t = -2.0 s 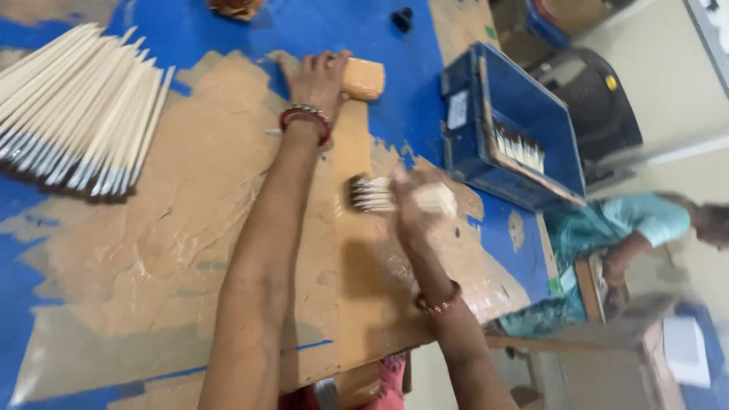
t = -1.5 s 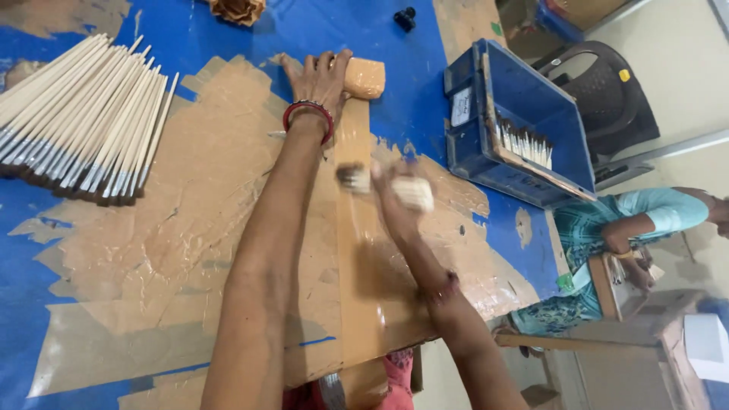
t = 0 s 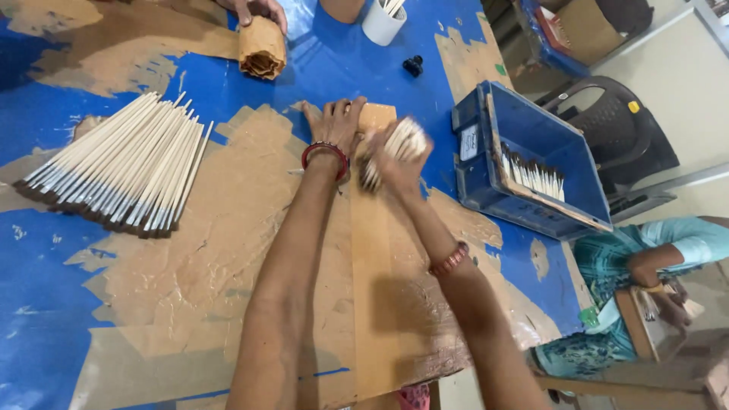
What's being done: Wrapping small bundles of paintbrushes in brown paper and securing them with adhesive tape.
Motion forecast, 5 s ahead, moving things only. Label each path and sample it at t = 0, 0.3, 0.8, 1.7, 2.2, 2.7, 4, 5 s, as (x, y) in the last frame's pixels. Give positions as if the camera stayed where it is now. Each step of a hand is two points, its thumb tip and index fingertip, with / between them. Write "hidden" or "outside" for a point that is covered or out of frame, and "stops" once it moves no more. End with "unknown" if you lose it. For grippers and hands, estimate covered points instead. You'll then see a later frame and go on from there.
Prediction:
bundle of wooden paintbrushes: (393, 154) (387, 140) (431, 269) (413, 307) (395, 148) (394, 191) (335, 382) outside
left hand: (355, 139)/(360, 99) (357, 137)/(360, 100) (355, 142)/(355, 104) (359, 140)/(358, 102) (356, 141)/(358, 103) (360, 140)/(358, 100) (353, 140)/(344, 110) (351, 141)/(352, 101)
right hand: (367, 140)/(380, 130) (382, 119)/(397, 115) (469, 261)/(477, 277) (423, 297)/(438, 317) (391, 122)/(405, 133) (405, 172)/(408, 179) outside/(337, 409) outside

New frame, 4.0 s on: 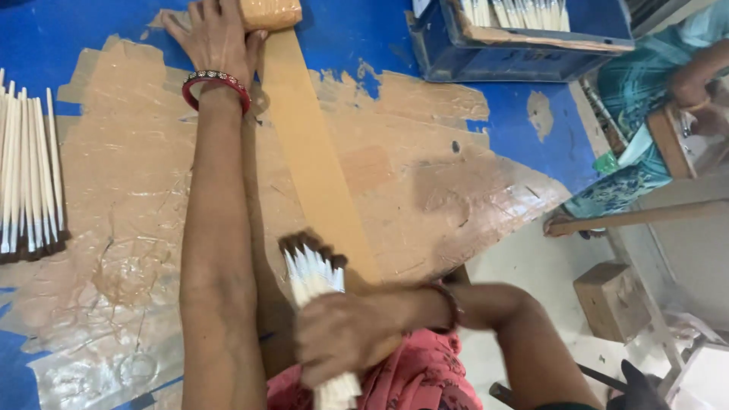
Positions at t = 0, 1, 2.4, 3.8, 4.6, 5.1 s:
bundle of wooden paintbrushes: (322, 319) (449, 339) (380, 46) (418, 191) (433, 193) (433, 193)
wad of rolled-up brown tape: (267, 11) (263, 2) outside outside (261, 5) (269, 2)
right hand: (305, 373)/(310, 364) (463, 384)/(467, 363) (328, 35)/(345, 39) (378, 224)/(397, 171) (489, 41)/(516, 28) (491, 46)/(510, 43)

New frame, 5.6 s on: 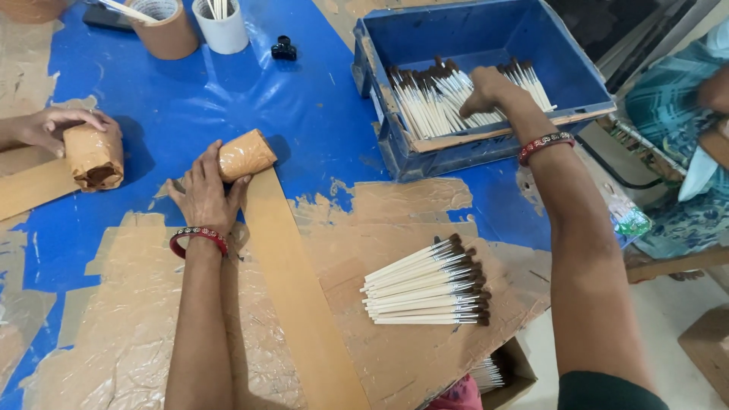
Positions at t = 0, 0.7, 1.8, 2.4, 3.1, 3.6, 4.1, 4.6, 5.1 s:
bundle of wooden paintbrushes: (473, 97) (540, 76) (379, 206) (229, 205) (193, 171) (200, 212) outside outside (245, 253)
wad of rolled-up brown tape: (243, 155) (243, 152) (244, 149) (243, 148) (237, 146) (243, 140) (252, 148) (246, 146) (242, 138)
left hand: (249, 178)/(216, 143) (247, 174)/(218, 137) (246, 172)/(217, 132) (244, 169)/(217, 133) (239, 168)/(210, 133) (237, 158)/(221, 134) (251, 166)/(225, 131) (249, 166)/(218, 130) (243, 161)/(213, 125)
right hand: (462, 118)/(472, 98) (546, 48)/(557, 49) (408, 199)/(404, 185) (290, 182)/(256, 150) (206, 129)/(224, 90) (217, 154)/(240, 156) (345, 368)/(371, 356) outside (265, 218)/(274, 200)

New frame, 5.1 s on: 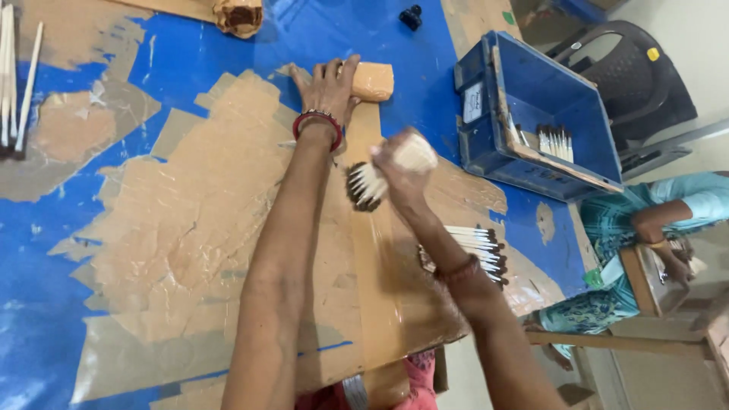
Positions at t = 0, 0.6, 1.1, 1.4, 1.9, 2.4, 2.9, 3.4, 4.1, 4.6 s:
bundle of wooden paintbrushes: (391, 171) (390, 122) (439, 378) (438, 350) (405, 217) (387, 107) (437, 225) (453, 363) (387, 158) (404, 116)
left hand: (354, 100)/(353, 56) (355, 104)/(353, 59) (351, 105)/(349, 61) (352, 104)/(349, 59) (353, 105)/(350, 62) (354, 105)/(352, 60) (352, 109)/(351, 61) (357, 116)/(357, 70) (348, 106)/(344, 59) (349, 105)/(346, 59)
right hand: (375, 155)/(387, 144) (391, 100)/(393, 101) (426, 381)/(440, 372) (431, 353)/(450, 363) (393, 191)/(400, 192) (385, 74)/(398, 80) (424, 218)/(448, 228) (464, 381)/(485, 402) (377, 118)/(394, 129) (393, 95)/(404, 94)

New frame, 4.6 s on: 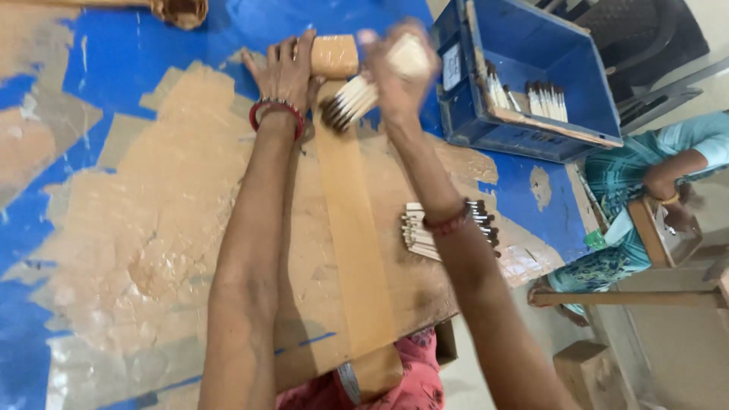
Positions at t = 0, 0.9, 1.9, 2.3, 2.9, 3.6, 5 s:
bundle of wooden paintbrushes: (374, 84) (399, 342) (346, 62) (353, 133) (440, 383) (373, 142) (460, 348)
wad of rolled-up brown tape: (330, 56) hidden (313, 55) (325, 57) (317, 74) (318, 59) (317, 59)
right hand: (358, 63)/(371, 60) (394, 361)/(417, 363) (316, 42)/(328, 48) (321, 128)/(343, 129) outside/(466, 407) (340, 130)/(357, 125) (432, 375)/(458, 365)

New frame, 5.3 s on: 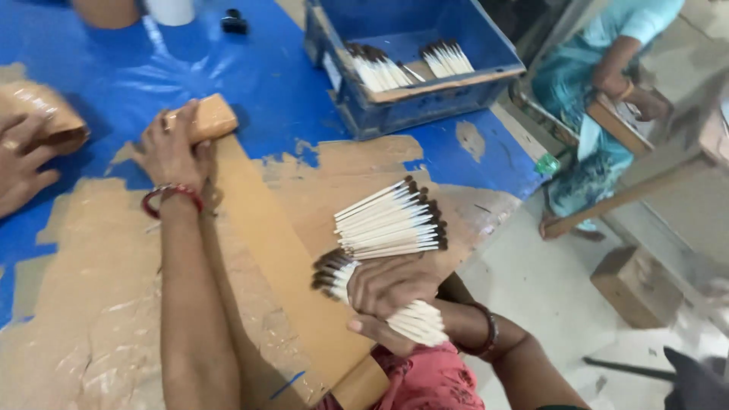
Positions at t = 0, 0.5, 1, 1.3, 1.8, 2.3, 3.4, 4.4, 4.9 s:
bundle of wooden paintbrushes: (379, 300) (425, 194) (448, 161) (446, 161) (443, 165) (494, 178) stops
wad of rolled-up brown tape: (205, 120) (205, 123) (185, 148) (164, 186) (185, 186) (244, 228) (364, 298) (385, 337) (336, 288)
roll of brown packing tape: (359, 385) (359, 385) (359, 385) (359, 385) (359, 385) (359, 385) (359, 385) (388, 395) (408, 398)
left hand: (208, 146)/(196, 104) (205, 149)/(192, 109) (189, 163)/(170, 143) (144, 160)/(136, 176) (195, 175)/(166, 160) (247, 201)/(221, 210) (387, 315)/(363, 271) (403, 351)/(384, 301) (348, 303)/(332, 261)
right hand: (336, 311)/(380, 317) (387, 215)/(377, 189) (387, 166)/(405, 146) (378, 177)/(402, 141) (377, 171)/(405, 154) (431, 137)/(446, 121) (455, 366)/(457, 363) outside/(389, 409) outside

